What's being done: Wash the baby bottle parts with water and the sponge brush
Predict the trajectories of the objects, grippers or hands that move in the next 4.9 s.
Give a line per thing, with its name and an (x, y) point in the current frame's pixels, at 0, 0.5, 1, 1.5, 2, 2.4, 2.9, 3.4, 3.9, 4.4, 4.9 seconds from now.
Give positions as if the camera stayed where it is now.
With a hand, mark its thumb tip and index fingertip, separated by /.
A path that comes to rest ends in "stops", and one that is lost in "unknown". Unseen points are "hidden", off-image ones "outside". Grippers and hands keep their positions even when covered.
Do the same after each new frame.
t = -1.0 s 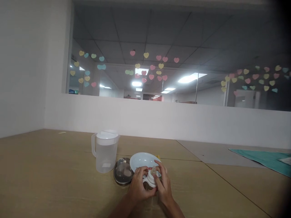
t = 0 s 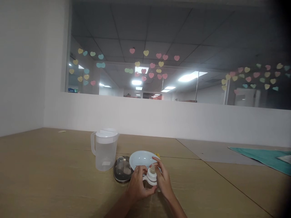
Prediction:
clear dome bottle cap: (121, 163) (121, 163) (121, 163) (121, 163) (121, 163) (121, 163) (121, 163) (121, 163) (121, 163) (122, 159) (148, 169)
left hand: (152, 185)/(148, 170) (155, 185)/(149, 174) (154, 184)/(149, 175) (155, 185)/(150, 173) (153, 185)/(150, 170) (152, 184)/(148, 170) (151, 185)/(149, 166) (150, 184)/(146, 165) (140, 172)/(137, 157) (123, 161)/(124, 155) (146, 175)/(148, 169)
right hand: (155, 164)/(152, 157) (158, 161)/(156, 154) (151, 170)/(151, 167) (153, 168)/(151, 169) (154, 169)/(149, 169) (157, 177)/(154, 181) (159, 172)/(157, 168) (152, 172)/(151, 165) (151, 173)/(150, 168) (151, 174)/(151, 166) (152, 177)/(156, 166)

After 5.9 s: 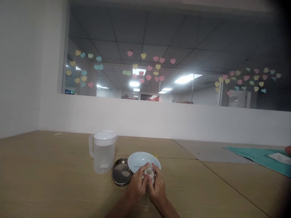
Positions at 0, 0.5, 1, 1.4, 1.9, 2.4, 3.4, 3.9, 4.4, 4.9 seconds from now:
clear dome bottle cap: (149, 170) (149, 170) (150, 169) (151, 168) (153, 166) (157, 165) (157, 162) (156, 167) hidden hidden
left hand: (147, 175)/(148, 164) (143, 172)/(140, 158) (150, 185)/(146, 163) (149, 187)/(146, 162) (149, 189)/(151, 168) (150, 187)/(153, 168) (149, 186)/(151, 167) (148, 185)/(151, 168) (147, 185)/(151, 167) (147, 185)/(150, 170)
right hand: (150, 176)/(152, 164) (150, 176)/(153, 163) (152, 175)/(153, 163) (153, 173)/(153, 163) (157, 171)/(157, 163) (157, 173)/(162, 165) (158, 166)/(158, 158) (155, 166)/(157, 160) (154, 167)/(151, 171) (156, 164)/(149, 170)

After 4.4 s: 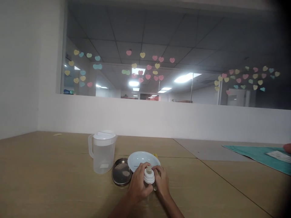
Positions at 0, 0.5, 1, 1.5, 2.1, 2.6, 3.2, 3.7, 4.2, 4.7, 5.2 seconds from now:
white screw collar ring: (149, 174) (149, 174) (149, 174) (149, 174) (148, 173) (149, 173) (154, 165) (150, 169) (149, 171) (153, 167) (167, 160)
silicone nipple with straw: (149, 170) (149, 169) (149, 170) (148, 168) (149, 168) (149, 167) (156, 159) (153, 165) (152, 166) (156, 163) (173, 161)
left hand: (148, 185)/(151, 167) (147, 185)/(150, 170) (147, 184)/(151, 168) (149, 182)/(145, 159) (151, 182)/(146, 160) (151, 184)/(145, 160) (151, 183)/(145, 160) (152, 184)/(146, 160) stops
right hand: (154, 167)/(151, 171) (156, 164)/(149, 170) (155, 169)/(149, 169) (147, 174)/(149, 170) (151, 171)/(147, 169) (153, 168)/(155, 159) (154, 165)/(158, 156) (149, 171)/(148, 161) (151, 168)/(148, 161) (155, 165)/(153, 158) (171, 160)/(170, 156)

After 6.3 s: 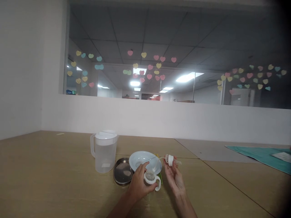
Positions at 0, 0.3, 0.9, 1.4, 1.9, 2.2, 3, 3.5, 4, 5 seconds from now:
white screw collar ring: (170, 160) (167, 161) (158, 166) (162, 168) (163, 168) (163, 170) (166, 174) (161, 177) hidden hidden
silicone nipple with straw: (176, 162) (172, 162) (157, 162) (164, 163) (166, 163) (166, 164) (166, 167) (156, 166) (146, 165) (146, 165)
left hand: (154, 184)/(150, 163) (154, 183)/(150, 163) (154, 184)/(150, 163) (154, 184)/(150, 163) (154, 184)/(150, 164) (154, 183)/(150, 163) (154, 183)/(150, 164) (154, 184)/(150, 164) (154, 185)/(149, 163) (112, 154)/(95, 155)
right hand: (174, 159)/(174, 158) (168, 160)/(169, 157) (154, 164)/(155, 159) (161, 161)/(160, 163) (163, 160)/(163, 162) (163, 160)/(163, 162) (167, 163)/(164, 166) (159, 164)/(159, 166) unknown

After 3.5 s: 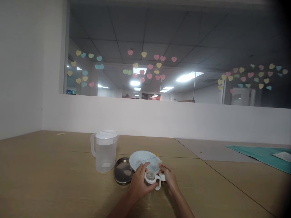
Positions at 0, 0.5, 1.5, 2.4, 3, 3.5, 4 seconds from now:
silicone nipple with straw: (157, 166) (146, 165) stops
translucent pitcher with white lid: (105, 151) (105, 151) (106, 150) (120, 144) (125, 146) (128, 147) (132, 151)
left hand: (154, 183)/(151, 163) (155, 184)/(150, 162) (112, 153)/(96, 155) (121, 155)/(108, 147) (124, 157)/(114, 147) (126, 158)/(117, 147) (125, 160)/(117, 149)

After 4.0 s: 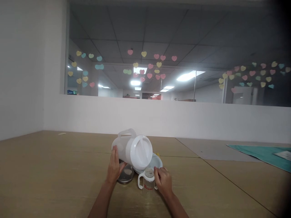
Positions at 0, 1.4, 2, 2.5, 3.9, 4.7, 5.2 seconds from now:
translucent pitcher with white lid: (132, 150) (101, 145) (101, 149) (103, 149) (106, 152) stops
yellow sponge brush with green handle: (159, 154) (159, 154) (159, 154) (159, 154) (169, 152) (155, 157) (156, 157)
left hand: (126, 159)/(117, 148) (111, 152)/(93, 155) (110, 152)/(94, 156) (111, 152)/(95, 155) (143, 162)/(146, 160) (151, 168)/(150, 170) (146, 165)/(149, 164)
right hand: (155, 167)/(155, 176) (155, 167)/(156, 176) (155, 167)/(156, 176) (163, 163)/(161, 166) (169, 164)/(171, 160) (170, 167)/(166, 164) (171, 168)/(167, 165)

